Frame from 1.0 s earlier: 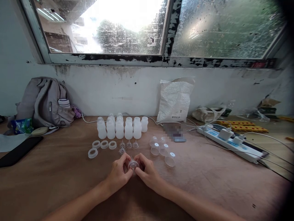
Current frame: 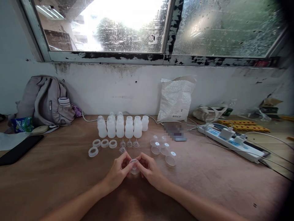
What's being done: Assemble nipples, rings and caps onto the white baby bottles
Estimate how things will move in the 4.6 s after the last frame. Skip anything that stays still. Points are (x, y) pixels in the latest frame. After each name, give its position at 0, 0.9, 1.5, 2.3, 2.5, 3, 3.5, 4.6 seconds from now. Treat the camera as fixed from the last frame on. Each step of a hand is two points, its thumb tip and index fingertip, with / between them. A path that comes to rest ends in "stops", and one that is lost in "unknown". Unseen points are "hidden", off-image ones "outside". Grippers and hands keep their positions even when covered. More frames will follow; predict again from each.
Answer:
translucent screw ring: (134, 165) (134, 164) (129, 165) (133, 161) (132, 160) (134, 159) (135, 170) (143, 163)
clear silicone nipple: (134, 168) (134, 167) (130, 167) (136, 159) (136, 158) (138, 157) (137, 168) (145, 161)
white baby bottle: (129, 130) (129, 130) (129, 130) (129, 130) (129, 130) (129, 130) (129, 130) (132, 155)
left hand: (136, 161)/(132, 166) (133, 163)/(131, 164) (129, 163)/(127, 164) (128, 154)/(132, 154) (134, 163)/(132, 155) (136, 165)/(133, 156) (134, 129)/(133, 127) (135, 157)/(131, 145)
right hand: (134, 161)/(136, 165) (134, 162)/(136, 163) (137, 165)/(134, 157) (139, 153)/(141, 160) (138, 154)/(140, 158) (141, 151)/(143, 157) (140, 164)/(141, 167) (146, 156)/(148, 160)

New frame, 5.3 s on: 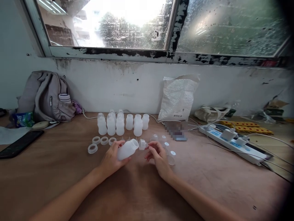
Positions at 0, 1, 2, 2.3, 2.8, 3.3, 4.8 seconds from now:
translucent screw ring: (142, 145) (139, 149) (139, 150) (140, 152) (139, 152) (142, 155) (142, 152)
clear silicone nipple: (146, 145) (143, 148) (143, 149) (144, 152) (144, 151) (145, 155) hidden
white baby bottle: (127, 150) (126, 152) (126, 153) (126, 155) (126, 155) (129, 159) (138, 174)
left hand: (129, 158)/(126, 144) (126, 158)/(127, 145) (126, 159)/(127, 148) (126, 161)/(127, 148) (127, 163)/(127, 150) (130, 168)/(130, 152) (140, 179)/(149, 170)
right hand: (150, 146)/(150, 146) (147, 147)/(146, 148) (147, 147)/(145, 149) (147, 147)/(150, 157) (146, 147)/(144, 148) (143, 151)/(140, 151) (134, 149)/(132, 149)

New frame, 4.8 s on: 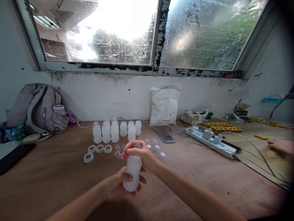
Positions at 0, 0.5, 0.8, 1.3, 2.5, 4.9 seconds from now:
translucent screw ring: (135, 153) (133, 146) (133, 154) (126, 151) (128, 159) (134, 143)
clear silicone nipple: hidden hidden (138, 153) (130, 149) (133, 157) (137, 142)
white baby bottle: (132, 174) (126, 151) (124, 157) (118, 156) (115, 164) (127, 150)
clear bottle cap: (162, 159) (162, 159) (162, 159) (138, 148) (133, 154) (137, 140)
left hand: (134, 177)/(142, 170) (127, 158)/(126, 150) (125, 166)/(121, 149) (119, 160)/(117, 156) (117, 161)/(116, 156) unknown
right hand: (127, 151)/(126, 151) (129, 143)/(128, 141) (155, 151)/(156, 149) (140, 152)/(139, 147) (137, 158)/(135, 152) (135, 141)/(134, 129)

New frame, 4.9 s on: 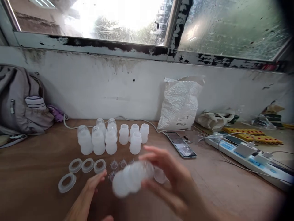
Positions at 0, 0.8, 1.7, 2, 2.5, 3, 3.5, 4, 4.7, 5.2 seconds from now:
translucent screw ring: (141, 172) (124, 133) stops
clear silicone nipple: (146, 170) hidden (124, 128) stops
white baby bottle: (127, 181) (123, 144) stops
clear bottle cap: (147, 170) (124, 129) stops
translucent screw ring: (67, 183) (68, 182) (84, 190) (112, 193) (119, 192) (122, 195) (127, 190) (127, 193) (128, 201) (127, 188)
clear silicone nipple: (113, 176) (113, 176) (116, 198) (114, 216) (120, 197) (122, 199) (127, 197) (127, 200) (128, 209) (127, 200)
right hand: (146, 180)/(143, 152) (121, 133)/(120, 126) (115, 197)/(117, 191) (124, 201)/(122, 185) (132, 189)/(129, 185) (132, 200)/(126, 189) (129, 194)/(126, 188) (129, 194)/(126, 192) (130, 200)/(130, 202) (133, 201)/(129, 194)

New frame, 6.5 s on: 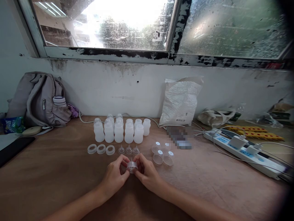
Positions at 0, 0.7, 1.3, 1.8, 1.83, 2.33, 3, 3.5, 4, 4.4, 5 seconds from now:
translucent screw ring: (132, 166) (132, 168) (132, 172) (128, 174) (128, 174) (126, 170) (132, 171) (131, 174) (130, 172) (125, 164) (121, 156)
clear silicone nipple: (132, 169) (132, 171) (132, 174) (129, 175) (129, 175) (130, 168) (132, 170) (131, 172) (128, 168) (124, 159) (118, 152)
white baby bottle: hidden hidden hidden hidden hidden hidden hidden hidden hidden (136, 101) (132, 171)
left hand: (128, 169)/(130, 165) (128, 171)/(129, 168) (130, 170)/(129, 171) (125, 172)/(126, 170) (125, 172)/(125, 170) (131, 166)/(126, 162) (132, 170)/(131, 160) (133, 179)/(133, 167) (130, 167)/(131, 164) (123, 155)/(126, 160) (116, 149)/(120, 151)
right hand: (136, 170)/(134, 166) (138, 173)/(133, 168) (135, 171)/(134, 171) (135, 179)/(128, 172) (135, 179)/(127, 173) (134, 164)/(134, 164) (136, 161)/(137, 160) (136, 115)/(133, 115) unknown

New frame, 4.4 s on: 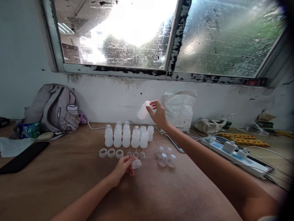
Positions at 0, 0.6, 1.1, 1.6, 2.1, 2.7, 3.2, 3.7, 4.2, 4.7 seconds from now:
translucent screw ring: (137, 164) (134, 157) (145, 157) (144, 157) (150, 151) (150, 153) (152, 155) (153, 158) (153, 160) (156, 154)
clear silicone nipple: (136, 160) (131, 153) (144, 154) (144, 154) (152, 147) (153, 150) (154, 152) (156, 155) (156, 157) (158, 150)
white baby bottle: (144, 111) (144, 169) (145, 168) (145, 168) (142, 165) (140, 167) (141, 169) (142, 170) (142, 171) (149, 172)
left hand: (135, 156)/(137, 161) (130, 150)/(133, 153) (146, 159)/(145, 154) (146, 160)/(144, 154) (150, 168)/(148, 158) (146, 162)/(148, 162) (146, 163)/(149, 160) (148, 167)/(149, 163) (148, 167)/(150, 165) (152, 165)/(155, 168)
right hand: (147, 108)/(148, 105) (146, 165)/(148, 154) (147, 167)/(147, 155) (150, 164)/(149, 157) (154, 149)/(150, 148) (155, 151)/(153, 151) (157, 155)/(152, 151) (156, 153)/(156, 156) (154, 151)/(163, 157) (156, 152)/(148, 152)

